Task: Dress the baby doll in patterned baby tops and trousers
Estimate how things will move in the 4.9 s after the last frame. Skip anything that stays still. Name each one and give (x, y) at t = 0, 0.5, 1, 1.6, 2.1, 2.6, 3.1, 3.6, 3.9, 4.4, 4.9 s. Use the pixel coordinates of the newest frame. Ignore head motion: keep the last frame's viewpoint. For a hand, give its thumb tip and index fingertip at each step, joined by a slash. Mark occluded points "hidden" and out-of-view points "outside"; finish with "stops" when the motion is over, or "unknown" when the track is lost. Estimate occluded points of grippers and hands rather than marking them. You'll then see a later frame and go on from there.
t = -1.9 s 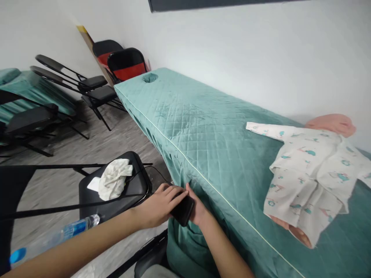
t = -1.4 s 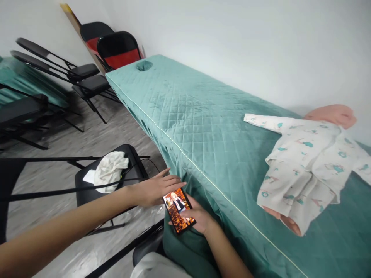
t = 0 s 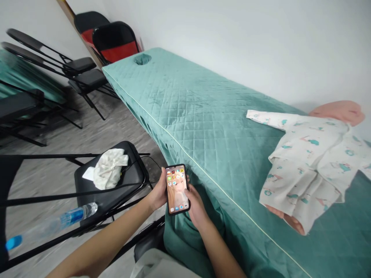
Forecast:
left hand: (164, 167)/(185, 176) (163, 166)/(184, 175) (163, 166)/(185, 175) (165, 166)/(184, 174) (164, 167)/(184, 174) (164, 167)/(184, 174) (165, 168)/(183, 174) (165, 168)/(183, 174) (165, 168)/(184, 175) (166, 167)/(186, 173) (174, 171)/(182, 170)
right hand: (184, 190)/(181, 184) (177, 203)/(179, 184) (180, 195)/(180, 184) (182, 193)/(182, 184) (182, 194)/(181, 184) (181, 194)/(182, 184) (182, 194)/(182, 184) (182, 194)/(181, 185) (181, 192)/(180, 186) (185, 190)/(182, 184) (186, 191)/(182, 186)

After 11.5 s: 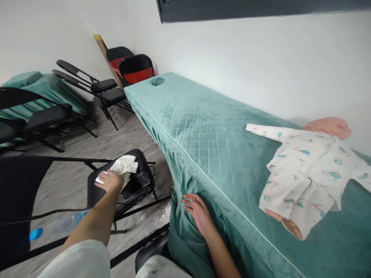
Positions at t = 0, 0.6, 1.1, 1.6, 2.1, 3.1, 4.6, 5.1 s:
bundle of cream baby clothes: (124, 168) (124, 168) (124, 168) (124, 168) (124, 168) (125, 133) outside outside
left hand: (125, 174)/(119, 167) (135, 194)/(135, 181) (133, 194)/(134, 179) (132, 195)/(136, 177) (131, 195)/(138, 179) (127, 141)/(119, 137) unknown
right hand: (191, 198)/(189, 195) (188, 197)/(185, 195) (191, 198)/(189, 196) (192, 202)/(190, 199) (192, 205)/(190, 201) (213, 238)/(212, 219) unknown

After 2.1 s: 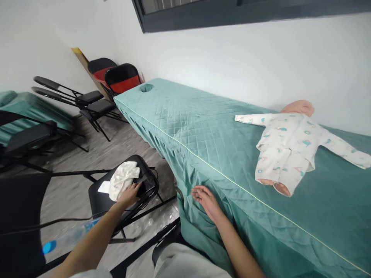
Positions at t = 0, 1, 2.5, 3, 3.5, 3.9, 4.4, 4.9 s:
bundle of cream baby clothes: (123, 179) (128, 137) outside stops
left hand: (138, 198)/(142, 182) (130, 144)/(121, 141) unknown
right hand: (199, 190)/(196, 188) (221, 208)/(218, 194) unknown

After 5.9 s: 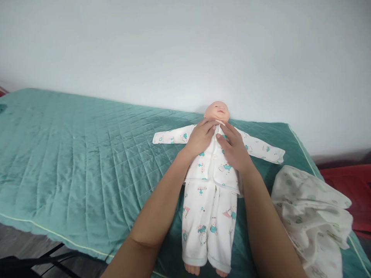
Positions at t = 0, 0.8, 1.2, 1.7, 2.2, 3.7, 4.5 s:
left hand: (214, 126)/(222, 125) (212, 129)/(222, 129) (215, 137)/(222, 138) (219, 140)/(220, 140) (218, 153)/(218, 157) (213, 158)/(217, 159) (208, 153)/(207, 149)
right hand: (217, 135)/(217, 124) (223, 135)/(224, 126) (224, 147)/(222, 141) (223, 150)/(222, 141) (219, 158)/(225, 147) (220, 153)/(223, 146) (234, 145)/(238, 144)

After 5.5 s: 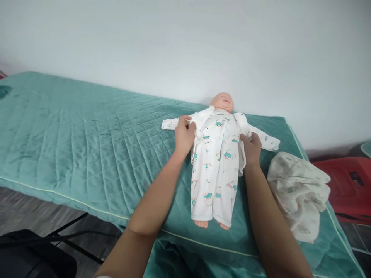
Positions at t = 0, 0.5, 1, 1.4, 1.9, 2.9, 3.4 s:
patterned baby top: (219, 135) (220, 136) (218, 135) (219, 136) (217, 135) (208, 134) (207, 135)
left hand: (192, 124)/(192, 121) (171, 127)/(173, 121) (199, 123)/(202, 115) (197, 121)/(202, 115) (187, 123)/(191, 116) (189, 117)/(189, 119) (186, 119)/(191, 115)
right hand: (241, 136)/(242, 137) (262, 140)/(266, 134) (243, 130)/(238, 120) (248, 125)/(243, 122) (243, 125)/(244, 115) (193, 124)/(193, 122) (195, 123)/(193, 118)

